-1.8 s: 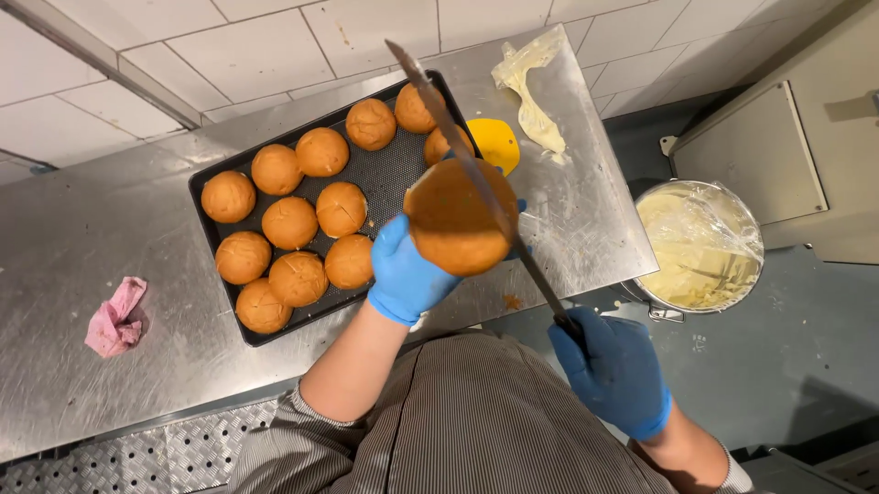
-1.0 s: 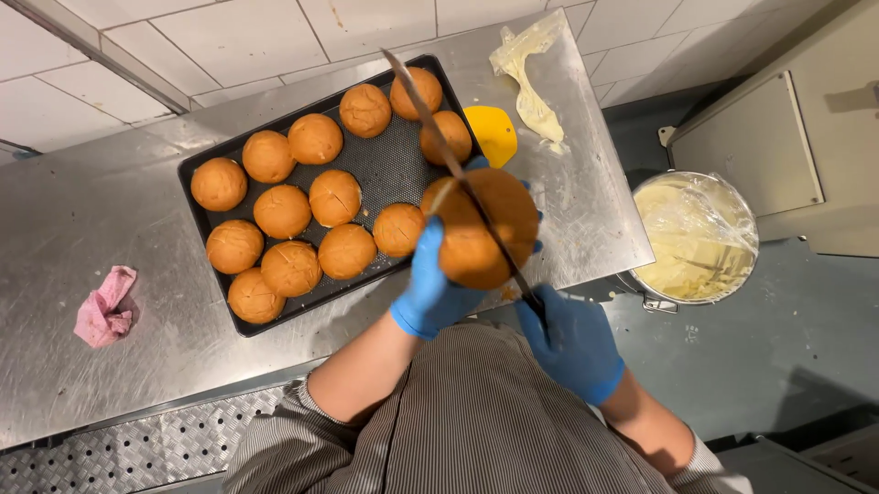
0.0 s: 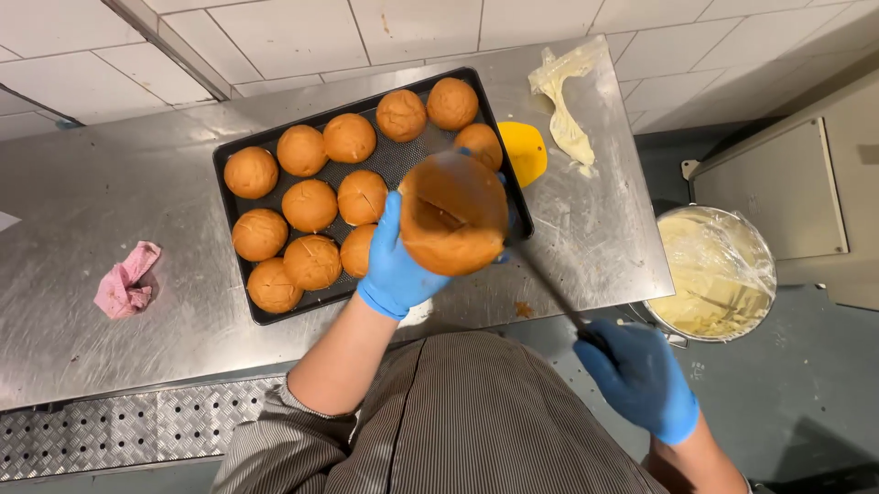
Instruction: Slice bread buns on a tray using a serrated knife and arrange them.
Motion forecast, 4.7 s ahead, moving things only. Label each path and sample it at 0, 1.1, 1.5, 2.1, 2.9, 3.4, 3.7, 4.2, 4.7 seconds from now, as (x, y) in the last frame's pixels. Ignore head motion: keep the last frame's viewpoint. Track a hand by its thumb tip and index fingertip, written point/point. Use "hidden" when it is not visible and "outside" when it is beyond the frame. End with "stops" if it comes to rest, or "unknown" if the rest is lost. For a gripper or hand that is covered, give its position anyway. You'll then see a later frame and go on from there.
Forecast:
long serrated knife: (529, 261) (496, 189) (483, 223) (619, 182) (642, 134) (441, 191) (450, 162) (462, 207) (466, 236)
round bread bun: (453, 214) (492, 194) (447, 162) (411, 167) (405, 177) stops
round bread bun: (478, 145) (478, 145) (478, 145) (478, 145) (538, 196) (435, 204) (477, 223) (462, 214) (455, 226)
left hand: (395, 188)/(460, 173) (439, 180)/(487, 164) (413, 158)/(442, 138) (460, 163)/(455, 130) (531, 246)/(510, 149) (366, 199)/(433, 159) (425, 216)/(467, 195) (399, 203)/(459, 174) (394, 193)/(458, 172)
right hand: (573, 348)/(577, 334) (524, 323)/(531, 318) (516, 305)/(524, 304) (606, 286)/(603, 293) (589, 210)/(567, 205) (518, 300)/(526, 289) (516, 293)/(526, 290) (522, 319)/(534, 312) (560, 329)/(571, 325)

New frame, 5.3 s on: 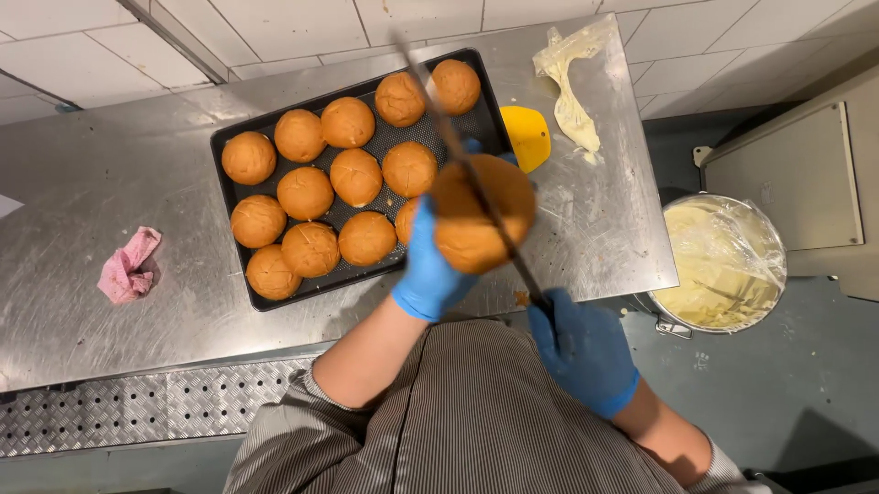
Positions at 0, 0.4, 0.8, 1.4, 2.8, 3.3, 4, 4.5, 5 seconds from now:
long serrated knife: (474, 178) (464, 186) (479, 233) (483, 194) (576, 176) (611, 136) (566, 107) (469, 163) (488, 214)
round bread bun: (482, 213) (476, 208) (452, 206) (465, 180) (475, 145) stops
round bread bun: (247, 158) (247, 158) (247, 158) (247, 158) (247, 158) (277, 159) (478, 185) (462, 188) (465, 189)
left hand: (426, 198)/(474, 171) (417, 199)/(460, 175) (376, 181)/(451, 152) (409, 165)/(461, 147) (472, 138)/(462, 121) (303, 175)/(266, 135) (441, 225)/(445, 137) (415, 187)/(467, 159) (408, 191)/(469, 159)
right hand: (533, 313)/(541, 304) (524, 303)/(536, 296) (564, 325)/(574, 313) (535, 317)/(542, 308) (594, 260)/(593, 268) (596, 246)/(601, 251) (542, 181)/(522, 184) (541, 281)/(543, 272) (550, 317)/(558, 309)

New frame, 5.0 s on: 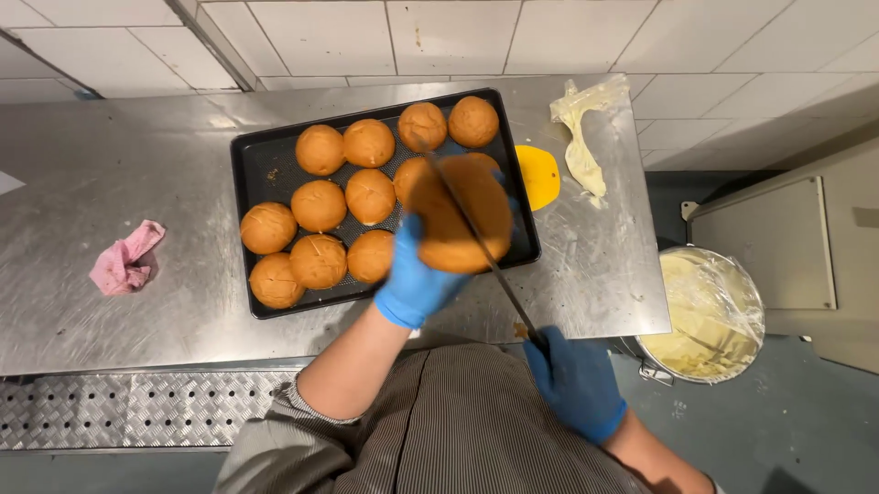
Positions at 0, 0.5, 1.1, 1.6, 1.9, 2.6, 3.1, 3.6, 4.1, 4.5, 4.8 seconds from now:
long serrated knife: (478, 240) (470, 233) (490, 214) (484, 215) (480, 205) (472, 240) (481, 212) (492, 214) (465, 179) (417, 211) (339, 200)
round bread bun: (460, 215) (471, 237) (464, 232) (484, 237) (494, 248) (466, 242) (455, 225) (482, 219) (472, 203) (388, 183) (290, 174)
left hand: (404, 211)/(466, 186) (421, 240)/(482, 207) (411, 219)/(459, 202) (446, 224)/(481, 211) (449, 238)/(490, 218) (398, 227)/(455, 196) (394, 204)/(447, 176) (439, 203)/(482, 186) (422, 197)/(458, 177) (332, 190)/(380, 164) (252, 173)/(256, 157)
right hand: (529, 347)/(538, 339) (517, 343)/(525, 337) (551, 342)/(556, 337) (532, 332)/(541, 332) (527, 330)/(535, 330) (523, 351)/(533, 346) (534, 347)/(535, 333) (525, 339)/(530, 330) (506, 306)/(515, 305) (464, 302)/(473, 300) (400, 270)/(412, 284)

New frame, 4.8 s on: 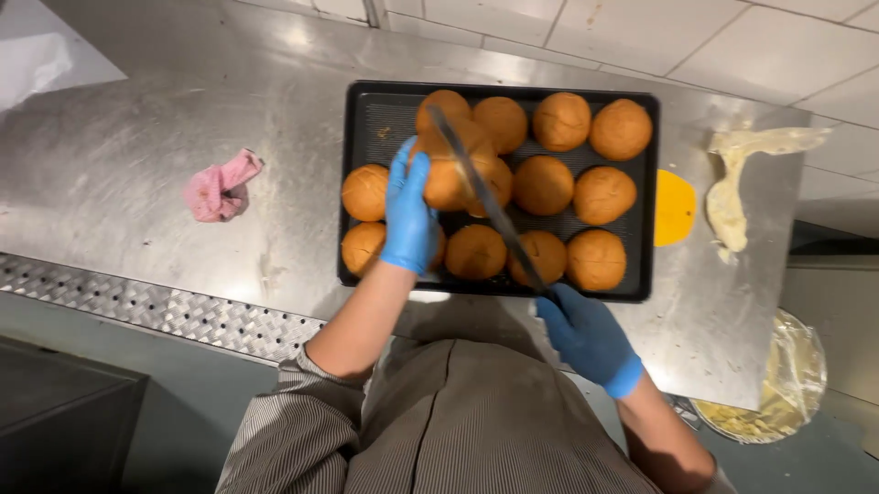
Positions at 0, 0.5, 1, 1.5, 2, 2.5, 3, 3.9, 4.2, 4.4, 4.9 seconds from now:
long serrated knife: (492, 206) (652, 201) (803, 264) (712, 246) (747, 258) (732, 233) (645, 238) (610, 263) (596, 284) (619, 298) (645, 299)
round bread bun: (453, 165) (385, 127) (398, 141) stops
round bread bun: (442, 111) (442, 111) (494, 138) (532, 257) (579, 285) (541, 293) (588, 308) (620, 308) (606, 304) (618, 307) (627, 307)
round bread bun: (500, 125) (500, 125) (500, 125) (593, 261) (639, 294) (626, 281) (658, 288) stops
left hand: (420, 156)/(419, 133) (441, 130)/(424, 81) (507, 166)/(505, 111) (545, 268)/(525, 231) (549, 303)/(565, 253) (503, 280)/(582, 265) (567, 340)/(599, 266) (593, 332)/(623, 295) (567, 334)/(613, 301) (559, 333)/(609, 313) (589, 290)/(653, 270)
right hand: (539, 303)/(543, 317) (622, 322)/(614, 331) (704, 360)/(701, 357) (649, 302)/(640, 299) (703, 309)/(674, 290) (673, 286)/(672, 291) (659, 390)/(665, 379) (648, 410)/(662, 405) (644, 420)/(656, 410) (674, 446)/(669, 437) (696, 446)/(707, 441)

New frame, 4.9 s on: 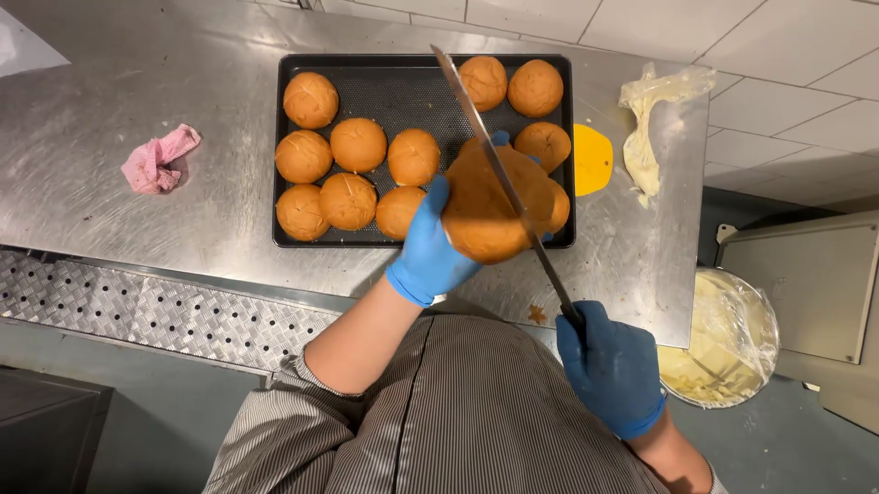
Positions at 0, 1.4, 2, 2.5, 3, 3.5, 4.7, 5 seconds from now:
long serrated knife: (507, 189) (533, 200) (496, 200) (508, 189) (485, 162) (420, 137) (658, 137) (620, 125)
round bread bun: (497, 203) (463, 194) (477, 176) (504, 193) (490, 181) (400, 110) (371, 88) (371, 88)
round bread bun: (482, 82) (482, 82) (482, 82) (482, 82) (482, 82) (482, 82) (542, 213) (512, 200)
left hand: (439, 173)/(501, 154) (405, 181)/(474, 161) (423, 168)/(480, 149) (451, 178)/(504, 160) (434, 160)/(491, 148) (362, 99)/(369, 81) (529, 226)/(568, 142) (477, 205)/(527, 193)
right hand: (561, 317)/(571, 311) (576, 327)/(578, 321) (540, 326)/(549, 319) (534, 322)/(543, 315) (511, 290)/(522, 284) (457, 220)/(470, 221) (596, 213)/(587, 224) (553, 220)/(557, 197)

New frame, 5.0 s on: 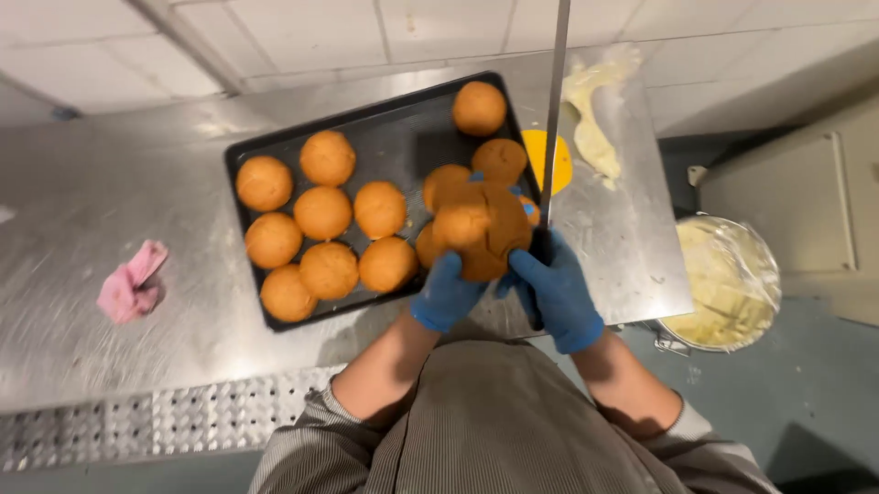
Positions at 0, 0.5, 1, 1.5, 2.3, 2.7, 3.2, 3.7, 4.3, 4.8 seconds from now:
long serrated knife: (551, 151) (436, 219) (461, 228) (454, 224) (465, 230) (470, 242) (475, 263) (468, 261) (462, 263) (503, 230)
round bread bun: (481, 231) (443, 239) (468, 245) (482, 250) (462, 244) (457, 231) (457, 240) (468, 262) (474, 271) (449, 246)
left hand: (445, 257)/(490, 228) (377, 254)/(434, 195) (427, 263)/(470, 237) (428, 270)/(476, 226) (391, 249)/(455, 207) (410, 238)/(459, 193) (395, 247)/(448, 193) (412, 274)/(469, 226) (409, 272)/(468, 232) (385, 248)/(461, 208)
right hand: (518, 251)/(516, 227) (518, 327)/(529, 322) (525, 341)/(534, 333) (517, 337)/(528, 331) (545, 354)/(552, 348) (549, 352)/(562, 347) (544, 364)/(555, 359) (542, 357)/(552, 347) (539, 348)/(552, 342) (580, 356)/(581, 347)

